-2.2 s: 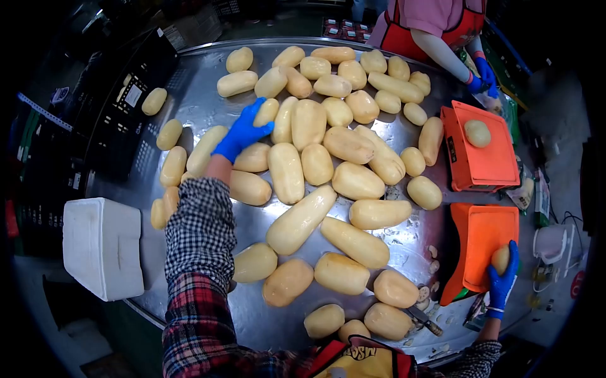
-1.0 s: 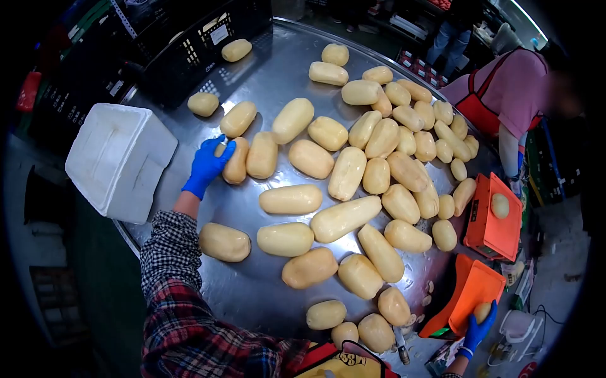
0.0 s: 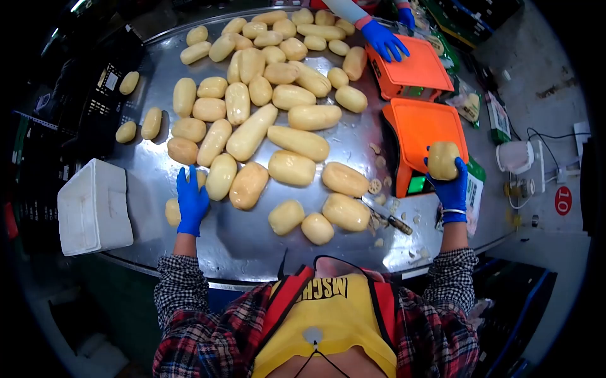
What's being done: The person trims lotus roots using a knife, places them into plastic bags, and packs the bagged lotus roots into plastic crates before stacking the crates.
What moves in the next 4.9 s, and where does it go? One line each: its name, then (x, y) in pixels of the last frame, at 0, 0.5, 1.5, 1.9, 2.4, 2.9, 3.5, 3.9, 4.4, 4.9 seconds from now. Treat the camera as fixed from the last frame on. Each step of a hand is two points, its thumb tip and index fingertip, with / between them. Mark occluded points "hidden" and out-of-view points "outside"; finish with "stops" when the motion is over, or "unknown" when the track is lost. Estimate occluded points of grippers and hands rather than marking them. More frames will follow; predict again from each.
short stubby lotus root: (442, 161) (428, 201) (369, 242) (369, 250) stops
thick lotus root: (292, 168) (292, 168) (297, 167) (374, 221) (409, 220) (480, 241) (472, 256) (474, 246) (473, 245) (469, 249)
green and clear printed plastic bag: (471, 194) (471, 194) (471, 194) (471, 194) (471, 194) (470, 204) (461, 194) (467, 196) (463, 196) (486, 202)
small oval lotus root: (197, 179) (203, 199) stops
left hand: (202, 187)/(191, 167) (256, 209)/(244, 190) (290, 174)/(293, 141) (358, 217)/(380, 198) (419, 240)/(412, 196) (453, 235)/(468, 214) (456, 233)/(462, 225) (465, 233)/(468, 228) (459, 226)/(458, 223) (482, 245)/(485, 243)
right hand: (458, 160)/(441, 149) (441, 204)/(428, 191) (370, 258)/(376, 232) (384, 250)/(385, 203) (404, 243)/(426, 209) (493, 261)/(485, 242) (482, 269)/(475, 253) (485, 257)/(482, 243) (481, 256)/(475, 241) (477, 252)/(478, 239)

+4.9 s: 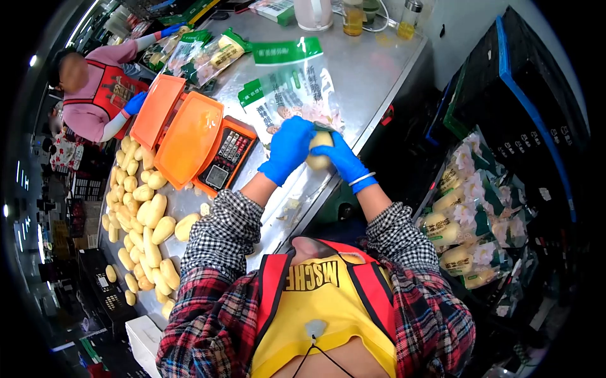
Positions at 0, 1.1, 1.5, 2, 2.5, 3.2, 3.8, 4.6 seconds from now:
short stubby lotus root: (245, 243) (245, 243) (245, 243) (245, 243) (238, 246) (209, 164) hidden hidden
thick lotus root: (320, 149) (171, 145) (176, 145) (164, 141) (155, 161) (152, 158) (169, 145) hidden
green and clear printed plastic bag: (298, 87) (173, 134) (193, 136) (194, 136) (184, 146) (187, 140) (193, 134) (178, 139)
left hand: (311, 136)/(310, 130) (177, 168)/(174, 163) (177, 192)/(153, 179) (203, 182)/(178, 160) (179, 190)/(159, 173) (175, 181)/(159, 170) (192, 186)/(171, 176) (141, 152)/(147, 140)
right hand: (313, 149)/(316, 130) (184, 141)/(179, 145) (180, 145)/(177, 146) (179, 154)/(178, 155) (228, 256)/(212, 245) (184, 197)/(186, 169) (195, 160)/(195, 151) (194, 227)/(224, 146)

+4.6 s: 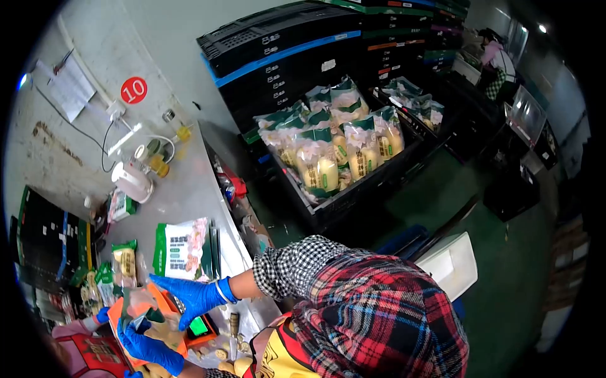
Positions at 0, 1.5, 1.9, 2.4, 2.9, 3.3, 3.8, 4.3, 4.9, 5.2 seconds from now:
green and clear printed plastic bag: (147, 317) (461, 86) (438, 100) hidden hidden hidden hidden hidden hidden hidden
left hand: (128, 324)/(126, 316) (343, 160)/(341, 156) (353, 148)/(349, 144) (320, 175)/(310, 169) (228, 328)/(220, 324) outside outside outside outside outside
right hand: (184, 329)/(154, 276) (477, 79)/(472, 82) (443, 102)/(443, 104) (429, 107)/(429, 108) (224, 161)/(217, 158) (187, 326)/(181, 331) outside outside outside outside

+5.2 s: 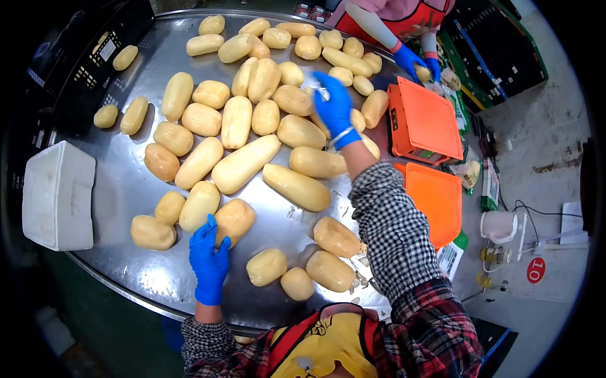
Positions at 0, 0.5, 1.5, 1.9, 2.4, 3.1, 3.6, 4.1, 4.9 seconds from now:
long lotus root: (328, 118) (334, 128) (437, 316) (449, 321) (448, 306) (454, 321) (441, 320) (465, 296) (471, 225)
green and clear printed plastic bag: (449, 258) (449, 258) (449, 258) (449, 258) (446, 260) (451, 268) (447, 266) (483, 275) (483, 246)
rounded lotus root: (369, 147) (358, 155) (390, 240) stops
left hand: (228, 241)/(212, 217) (230, 241)/(213, 219) (446, 303)/(451, 286) (429, 304)/(441, 293) (428, 292)/(429, 289) (453, 294)/(452, 288) (439, 294)/(437, 290) (469, 312)/(471, 309) (467, 289)/(476, 278)
right hand: (309, 94)/(313, 78) (327, 124)/(336, 113) (449, 323)/(436, 305) (441, 335)/(444, 319) (444, 321)/(440, 304) (452, 334)/(449, 320) (440, 331)/(442, 318) (455, 316)/(462, 300) (470, 244)/(464, 236)

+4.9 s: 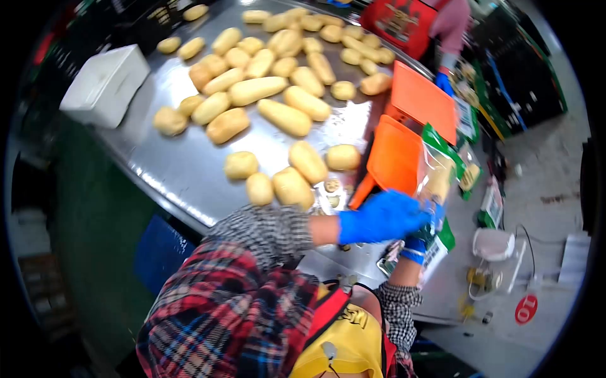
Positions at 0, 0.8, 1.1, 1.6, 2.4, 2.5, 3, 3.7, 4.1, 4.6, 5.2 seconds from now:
long lotus root: (436, 181) (438, 178) (438, 178) (439, 177) (433, 162) (437, 162) (429, 170) hidden hidden hidden hidden
small oval lotus root: (190, 105) (179, 95) (362, 204) (428, 222) (416, 177) (416, 171) (407, 162) hidden hidden hidden hidden
green and clear printed plastic bag: (436, 180) (445, 186) (453, 200) (457, 201) (442, 180) (444, 182) (434, 182) (450, 189) (450, 312) outside outside
printed bag filled with lotus roots: (469, 172) (469, 172) (469, 172) (469, 172) (469, 172) (469, 172) (469, 172) (507, 235) (458, 367) outside outside
left hand: (411, 227)/(422, 212) (191, 105)/(178, 99) (358, 224)/(366, 194) (421, 206)/(414, 215) (408, 205)/(402, 211) (409, 204)/(402, 210) (396, 205)/(395, 212) (439, 174)/(438, 169) (479, 251)/(485, 243) outside outside
right hand: (433, 202)/(429, 196) (424, 232)/(424, 225) (383, 251)/(404, 232) (437, 225)/(437, 213) (414, 196)/(421, 187) (415, 191)/(423, 182) (461, 221)/(454, 206) (528, 219)/(523, 217) (472, 376)/(471, 372) outside outside

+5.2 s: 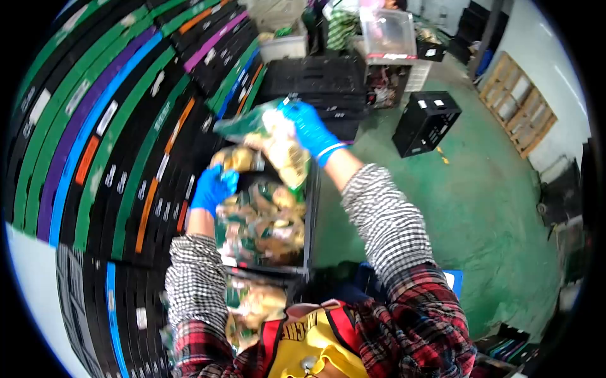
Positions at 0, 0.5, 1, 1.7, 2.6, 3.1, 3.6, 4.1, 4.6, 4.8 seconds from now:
green and clear printed plastic bag: (235, 163) (230, 185) (230, 168) hidden hidden hidden hidden hidden hidden hidden
printed bag filled with lotus roots: (275, 144) (276, 176) (271, 164) hidden hidden hidden hidden hidden hidden hidden
black plastic crate: (265, 208) (265, 208) (260, 192) (262, 193) (330, 83) (325, 68) (316, 62) stops
black plastic crate with white labels: (426, 124) (426, 124) (426, 124) (426, 124) (426, 124) (426, 124) (426, 124) (431, 121) (418, 106) (410, 118)
left hand: (218, 165)/(224, 174) (221, 196)/(215, 204) (231, 257)/(215, 258) (228, 267)/(225, 275) (269, 93)/(260, 94) (265, 48)/(263, 49) (275, 58)/(265, 55) (361, 131)/(361, 137) (428, 152)/(414, 156) (448, 158)/(426, 163)
right hand: (282, 107)/(277, 111) (276, 176)/(282, 175) (278, 128)/(276, 116) (276, 119)/(278, 119) (373, 51)/(375, 52) (372, 56)/(374, 57) (397, 67)/(400, 70) (446, 117)/(441, 118) (428, 91)/(427, 92) (432, 110)/(431, 112)

